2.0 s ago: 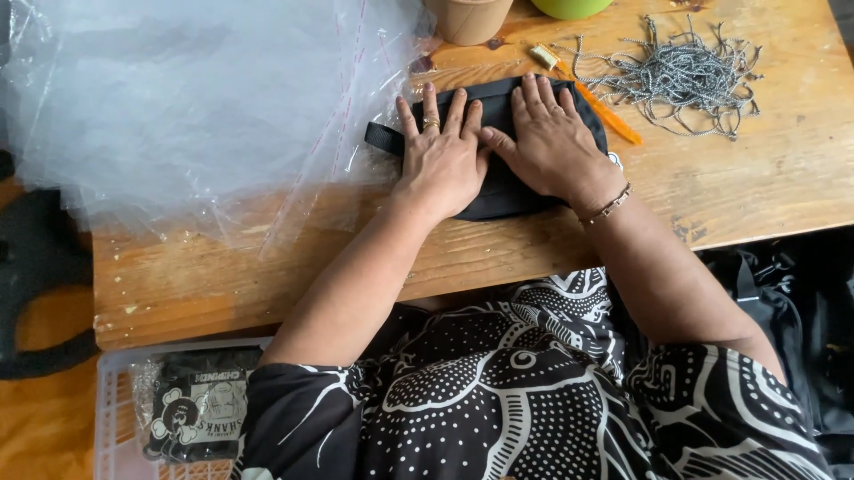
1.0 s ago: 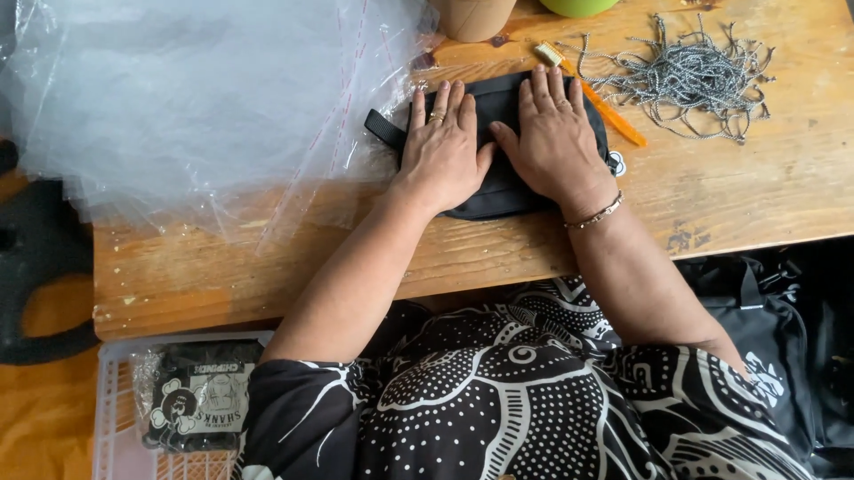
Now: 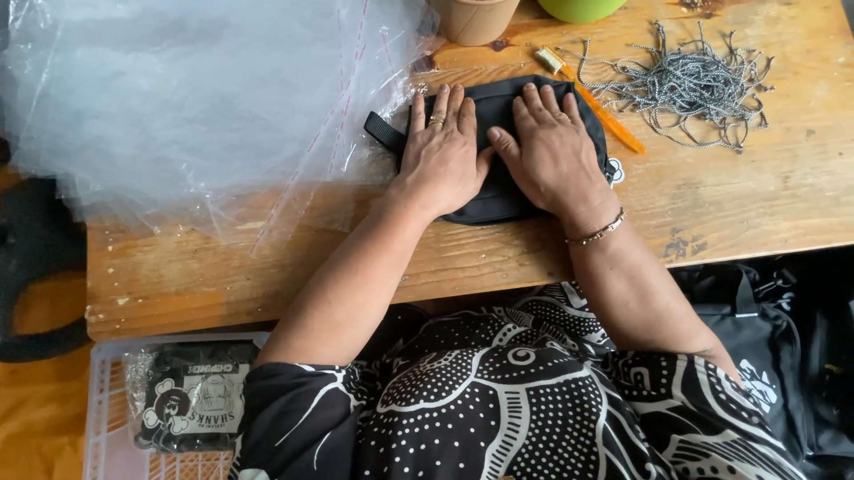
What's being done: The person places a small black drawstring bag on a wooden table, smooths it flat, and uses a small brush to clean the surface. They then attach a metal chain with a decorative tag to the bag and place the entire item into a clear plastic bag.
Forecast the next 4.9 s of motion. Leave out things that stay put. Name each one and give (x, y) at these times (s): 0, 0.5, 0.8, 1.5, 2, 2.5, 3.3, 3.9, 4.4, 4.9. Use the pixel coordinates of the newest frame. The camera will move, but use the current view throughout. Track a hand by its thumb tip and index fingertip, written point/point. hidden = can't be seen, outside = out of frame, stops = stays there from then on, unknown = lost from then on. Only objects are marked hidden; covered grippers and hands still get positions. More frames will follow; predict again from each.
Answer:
left hand: (495, 149)/(469, 98) (494, 148)/(469, 97) (483, 153)/(468, 97) (493, 148)/(468, 97) (485, 169)/(466, 88) (494, 162)/(489, 108) (496, 166)/(482, 104) (497, 167)/(481, 105) (488, 155)/(482, 107) (503, 133)/(485, 116)
right hand: (491, 131)/(516, 95) (498, 127)/(533, 89) (479, 152)/(499, 104) (465, 165)/(485, 115) (444, 178)/(469, 122) (448, 176)/(489, 120) (458, 176)/(490, 119) (475, 176)/(498, 121) (497, 215)/(498, 136) (533, 188)/(515, 169)

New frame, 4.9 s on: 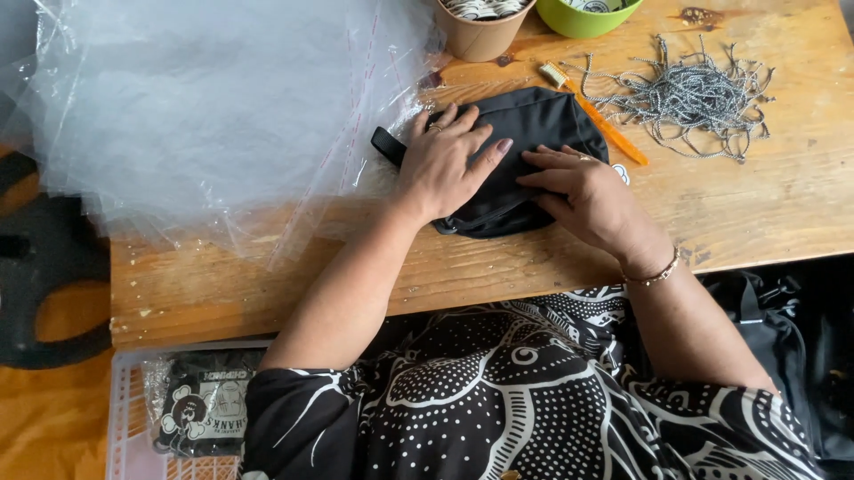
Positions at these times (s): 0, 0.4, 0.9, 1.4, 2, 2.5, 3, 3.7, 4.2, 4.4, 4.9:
black pouch with printed patch and skull tag: (507, 161) (536, 165) (502, 165) (514, 185) (514, 174) (513, 158) (515, 160) (519, 161) (522, 154) (526, 156) (529, 146)
left hand: (509, 148)/(491, 129) (464, 191)/(508, 122) (454, 128)/(441, 100) (468, 131)/(442, 126) (458, 118)/(451, 120) (436, 111)/(440, 113) (445, 108)/(446, 113) (459, 108)/(452, 82) (456, 103)/(462, 89) (458, 108)/(465, 92) (482, 116)/(475, 84)
right hand: (539, 200)/(520, 182) (594, 123)/(583, 120) (541, 67)/(553, 94) (529, 122)/(537, 119) (552, 100)/(550, 82) (473, 155)/(499, 97) (520, 101)/(524, 95) (458, 174)/(475, 108) (444, 182)/(450, 123) (483, 143)/(497, 111) (479, 140)/(494, 98)

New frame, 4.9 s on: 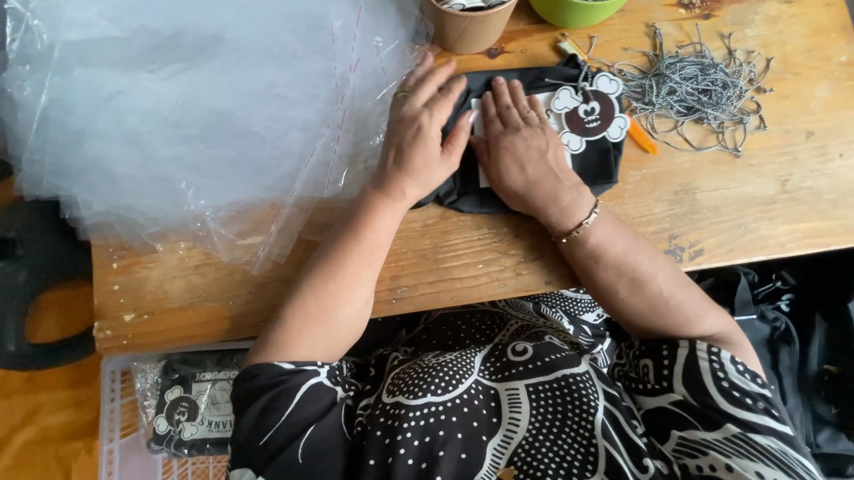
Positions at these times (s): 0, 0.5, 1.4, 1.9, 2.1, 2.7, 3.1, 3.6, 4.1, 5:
black pouch with printed patch and skull tag: (520, 141) (511, 139) (506, 135) (506, 132) stops
left hand: (471, 110)/(464, 78) (511, 173)/(473, 96) (482, 146)/(473, 99) (469, 139)/(470, 96) (472, 145)/(471, 95) (475, 148)/(469, 95) (476, 137)/(470, 93) (480, 136)/(469, 89) (483, 133)/(464, 86) (488, 150)/(473, 98)
right hand: (469, 136)/(484, 92) (466, 162)/(460, 107) (480, 157)/(468, 112) (466, 197)/(477, 138) (474, 203)/(484, 139) (517, 206)/(534, 150) (469, 232)/(471, 170) (461, 212)/(461, 160) (446, 185)/(458, 151) (526, 127)/(564, 80)

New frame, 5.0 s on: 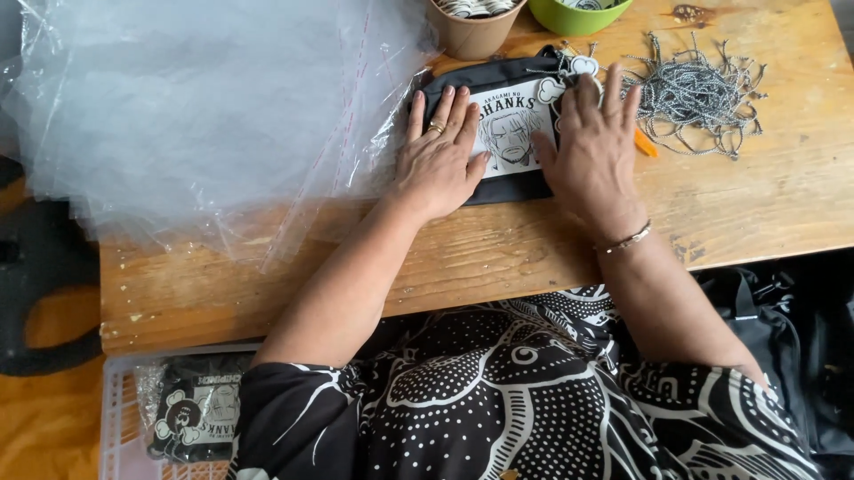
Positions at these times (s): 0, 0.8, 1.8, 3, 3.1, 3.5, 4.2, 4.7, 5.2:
black pouch with printed patch and skull tag: (504, 131) (508, 131) (507, 129) (508, 133) (509, 133) (503, 131) (499, 128) (504, 125) (520, 143)
left hand: (492, 153)/(477, 103) (489, 153)/(476, 103) (491, 153)/(476, 102) (484, 153)/(478, 103) (485, 154)/(478, 103) (480, 147)/(474, 100) (476, 147)/(470, 101) (478, 149)/(472, 100) (451, 115)/(429, 74)
right hand: (529, 130)/(566, 85) (542, 137)/(565, 108) (545, 134)/(551, 113) (526, 214)/(535, 163) (546, 196)/(560, 157) (473, 212)/(490, 163) (483, 137)/(515, 79) (476, 92)/(473, 71) (483, 94)/(478, 60)

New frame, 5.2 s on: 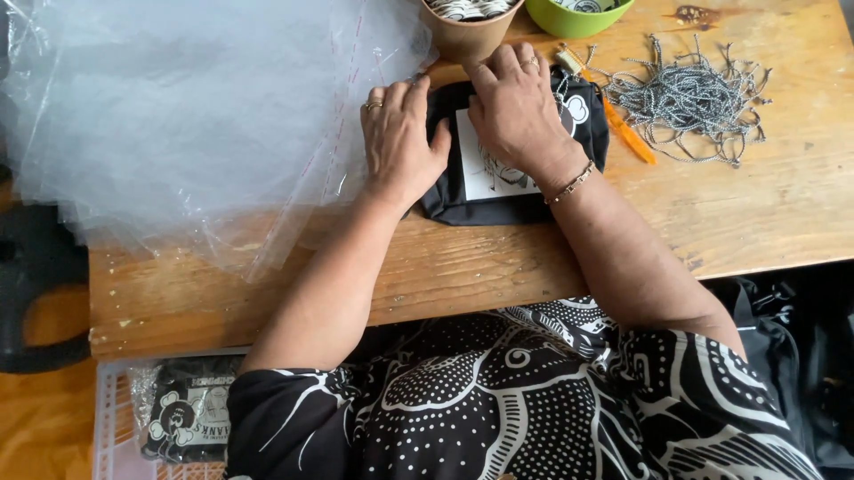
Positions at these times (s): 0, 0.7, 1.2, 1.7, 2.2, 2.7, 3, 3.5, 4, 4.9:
black pouch with printed patch and skull tag: (514, 149) (530, 160) (541, 161) (551, 158) (547, 166) (546, 169) (548, 171) (547, 171) (536, 180) (532, 179)
left hand: (444, 120)/(422, 78) (465, 125)/(451, 126) (474, 174)/(471, 133) (455, 156)/(452, 163) (452, 163)/(469, 145) (456, 164)/(476, 150) (468, 157)/(481, 128) (445, 128)/(463, 135) (476, 154)/(481, 132) (470, 147)/(471, 128)
right hand: (476, 99)/(471, 65) (502, 98)/(508, 87) (471, 85)/(515, 104) (492, 60)/(520, 99) (487, 68)/(525, 106) (487, 71)/(524, 112) (495, 65)/(526, 108) (492, 70)/(518, 113) (455, 105)/(503, 124) (484, 141)/(510, 132)

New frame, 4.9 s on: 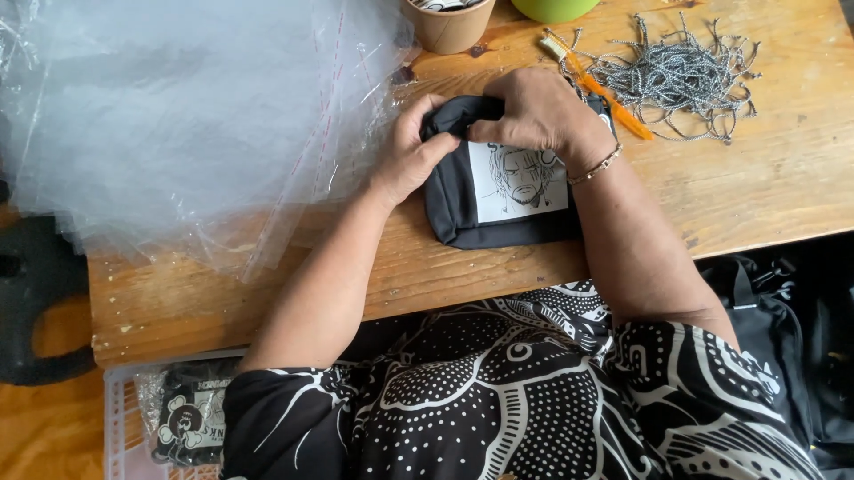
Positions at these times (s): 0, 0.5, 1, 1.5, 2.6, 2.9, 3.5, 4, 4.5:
black pouch with printed patch and skull tag: (520, 168) (512, 165) (496, 162) (479, 157) (479, 158) (478, 157) (477, 155) (482, 161) (482, 161)
left hand: (456, 140)/(456, 120) (443, 111)/(443, 91) (524, 173)/(494, 107) (500, 174)/(477, 106) (521, 101)/(518, 71) (539, 104)/(518, 71) (541, 110)/(522, 73) (549, 122)/(531, 80) (551, 122)/(527, 78)
right hand: (471, 133)/(497, 123) (462, 132)/(480, 107) (514, 78)/(522, 56) (500, 126)/(523, 67) (493, 151)/(505, 92) (492, 158)/(502, 98) (479, 188)/(507, 122) (496, 194)/(518, 125) (507, 188)/(535, 123)

